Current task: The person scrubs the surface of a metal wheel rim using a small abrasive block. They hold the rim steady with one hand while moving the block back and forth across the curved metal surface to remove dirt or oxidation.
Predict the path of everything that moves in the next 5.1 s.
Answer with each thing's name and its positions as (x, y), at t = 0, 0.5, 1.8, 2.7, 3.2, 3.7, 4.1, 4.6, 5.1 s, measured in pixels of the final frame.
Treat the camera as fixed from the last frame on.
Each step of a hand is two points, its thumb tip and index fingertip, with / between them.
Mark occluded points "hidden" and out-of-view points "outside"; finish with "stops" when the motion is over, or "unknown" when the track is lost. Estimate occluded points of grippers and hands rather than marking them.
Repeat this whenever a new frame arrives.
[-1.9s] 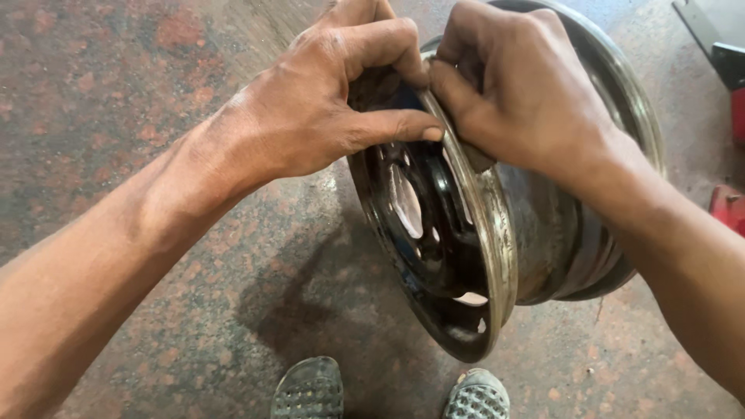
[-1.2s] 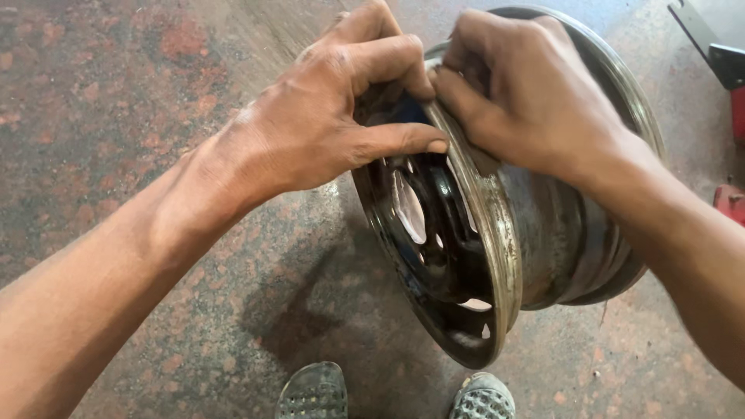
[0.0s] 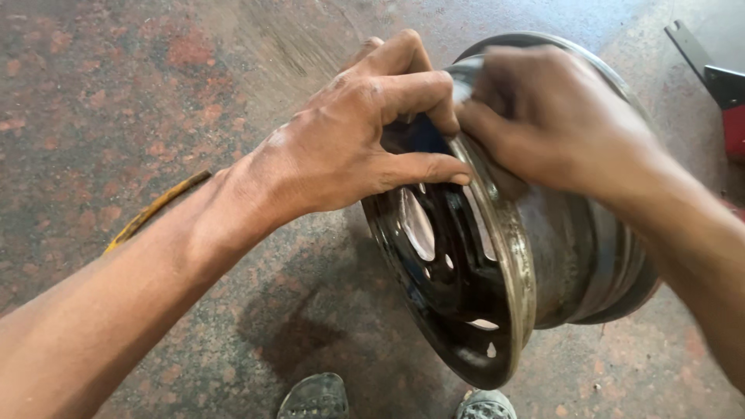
metal wheel rim: (514, 207) (509, 201) (501, 196) (502, 177) (489, 164) (484, 172) (482, 169) (493, 172) (495, 183)
small dark abrasive block: (508, 183) (512, 189) (481, 177) (483, 177) (485, 177) hidden hidden hidden hidden
left hand: (457, 185)/(439, 138) (449, 170)/(427, 127) (426, 123)/(392, 101) (427, 77)/(399, 28) (385, 12)/(369, 0) (407, 24)/outside (402, 27)/outside (410, 50)/(352, 5) (422, 82)/(385, 39)
right hand: (473, 123)/(488, 132) (460, 124)/(483, 136) (452, 99)/(473, 103) (477, 121)/(492, 132) (495, 155)/(509, 175) (478, 126)/(492, 134) (465, 130)/(482, 152) (472, 129)/(487, 147) (467, 124)/(480, 133)

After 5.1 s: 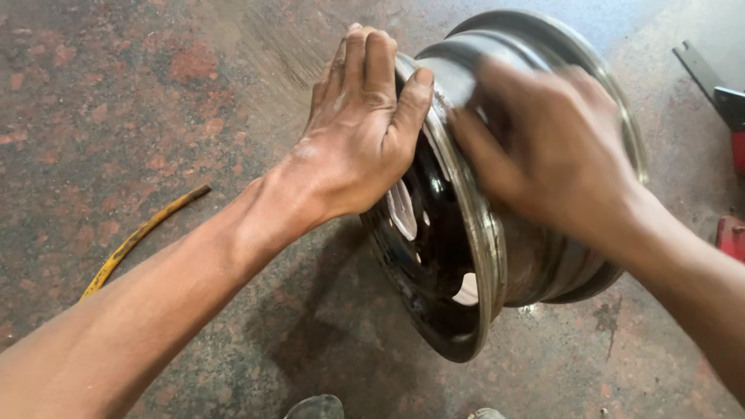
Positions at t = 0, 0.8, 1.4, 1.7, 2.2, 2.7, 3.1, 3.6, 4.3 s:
metal wheel rim: (498, 179) (507, 183) (491, 179) (485, 179) (486, 166) (492, 175) stops
small dark abrasive block: hidden hidden (532, 66) (497, 70) (491, 67) hidden hidden hidden hidden
left hand: (425, 80)/(388, 40) (447, 130)/(412, 82) (514, 198)/(459, 98) (559, 144)/(442, 108) (588, 215)/(450, 214) (566, 268)/(439, 227) (562, 273)/(446, 231) (492, 205)/(424, 191) (517, 264)/(457, 205)
right hand: (470, 121)/(483, 130) (460, 99)/(471, 96) outside/(527, 60) outside/(501, 57) outside/(487, 40) (472, 18)/(479, 25) (466, 12)/(469, 40) (461, 7)/(464, 29) (461, 15)/(470, 35)

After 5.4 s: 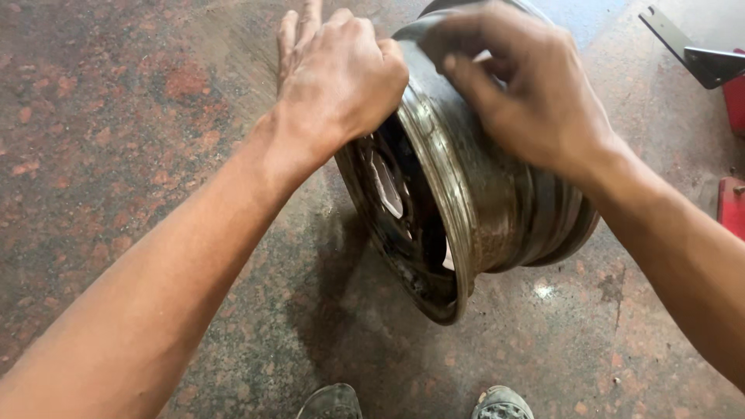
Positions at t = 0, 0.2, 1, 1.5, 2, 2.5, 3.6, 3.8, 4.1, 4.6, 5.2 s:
metal wheel rim: (466, 151) (465, 151) (466, 158) (475, 155) (471, 166) (475, 162) (467, 168) (471, 157) (469, 156) (468, 152) (464, 148)
small dark abrasive block: (440, 47) (459, 113) hidden hidden hidden hidden (483, 144) (464, 77) (471, 90) (485, 144) hidden
left hand: (382, 46)/(361, 57) (374, 36)/(368, 48) (373, 40)/(370, 64) (387, 55)/(381, 81) (393, 73)/(394, 68) (382, 62)/(381, 83) (391, 64)/(358, 16) (388, 60)/(365, 31) (380, 50)/(364, 33) (373, 32)/(350, 3) (373, 33)/(354, 7)
right hand: (445, 57)/(429, 33) (461, 131)/(428, 105) (454, 117)/(414, 97) (460, 108)/(421, 89) (462, 140)/(422, 106) (480, 165)/(430, 118) (477, 202)/(432, 153) (481, 150)/(422, 109) (474, 177)/(430, 122) (493, 180)/(435, 151) (473, 189)/(423, 124)

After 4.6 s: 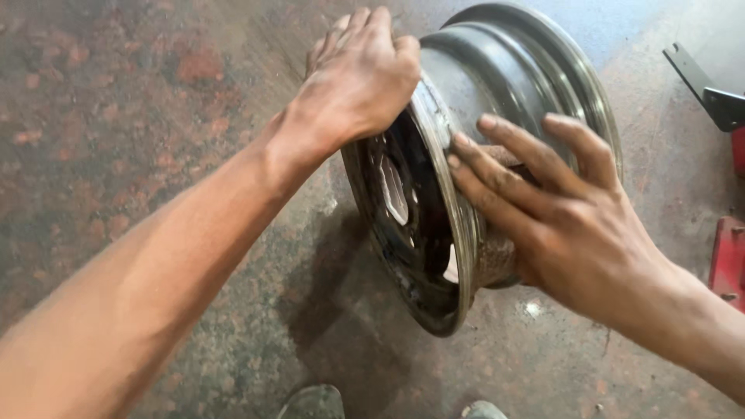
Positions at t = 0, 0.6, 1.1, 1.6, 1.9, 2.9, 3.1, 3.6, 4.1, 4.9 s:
metal wheel rim: (478, 163) (476, 158) (473, 178) (481, 172) (484, 169) (484, 181) (482, 177) (484, 173) (486, 176) (475, 178)
left hand: (399, 35)/(378, 4) (399, 36)/(381, 9) (403, 56)/(388, 47) (404, 57)/(389, 61) (410, 62)/(391, 71) (431, 107)/(409, 86) (433, 113)/(405, 92) (418, 99)/(397, 83) (413, 89)/(394, 79) (395, 72)/(378, 60)
right hand: (503, 192)/(449, 158) (481, 199)/(441, 130) (479, 213)/(443, 148) (485, 182)/(434, 133) (471, 178)/(433, 117) (476, 210)/(443, 137) (485, 177)/(447, 113) (481, 210)/(444, 152) (481, 180)/(437, 127) (489, 239)/(457, 191)

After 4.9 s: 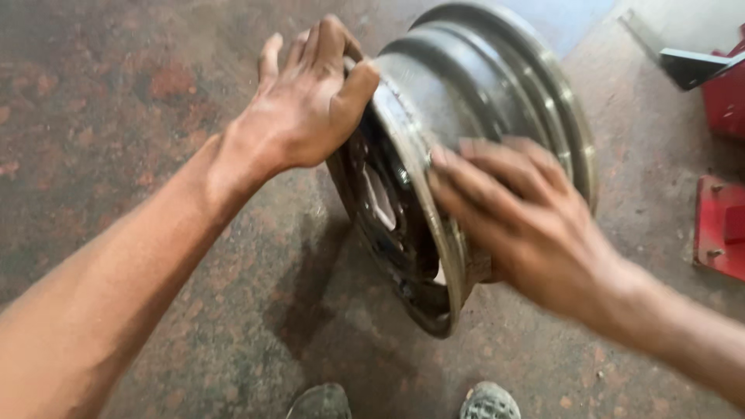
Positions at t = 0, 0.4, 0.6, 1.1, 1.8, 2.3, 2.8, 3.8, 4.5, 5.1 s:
metal wheel rim: (461, 165) (447, 147) (431, 134) (354, 146) (400, 116) (419, 116) (431, 109) (433, 99) stops
small dark abrasive block: hidden (516, 171) (507, 146) (509, 70) outside (418, 60) (394, 141) (382, 134) (358, 72) (354, 58)
left hand: (367, 66)/(350, 55) (335, 6)/(323, 22) (327, 35)/(301, 61) (344, 57)/(298, 27) (330, 36)/(299, 10) (346, 28)/outside (327, 2)/outside outside outside outside
right hand: (481, 225)/(442, 182) (503, 187)/(490, 161) (481, 181)/(483, 145) (514, 81)/(503, 64) outside (429, 91)/(417, 59) (397, 142)/(413, 151) (394, 145)/(390, 126) (393, 125)/(366, 95) (392, 126)/(360, 93)

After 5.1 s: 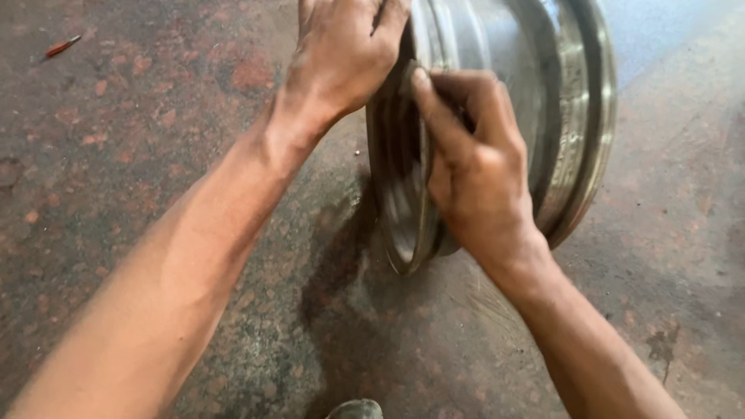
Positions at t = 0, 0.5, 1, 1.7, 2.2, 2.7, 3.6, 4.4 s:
small dark abrasive block: (413, 74) (426, 161) (423, 124) (418, 177) (414, 84) (422, 165) (414, 151) (409, 78)
left hand: (400, 2)/(401, 18) outside unknown
right hand: (444, 143)/(416, 109) (435, 173)/(417, 150) (435, 157)/(418, 126) (430, 188)/(412, 156) (435, 156)/(413, 126) (427, 171)/(413, 145) (436, 160)/(412, 127) (440, 147)/(415, 110)

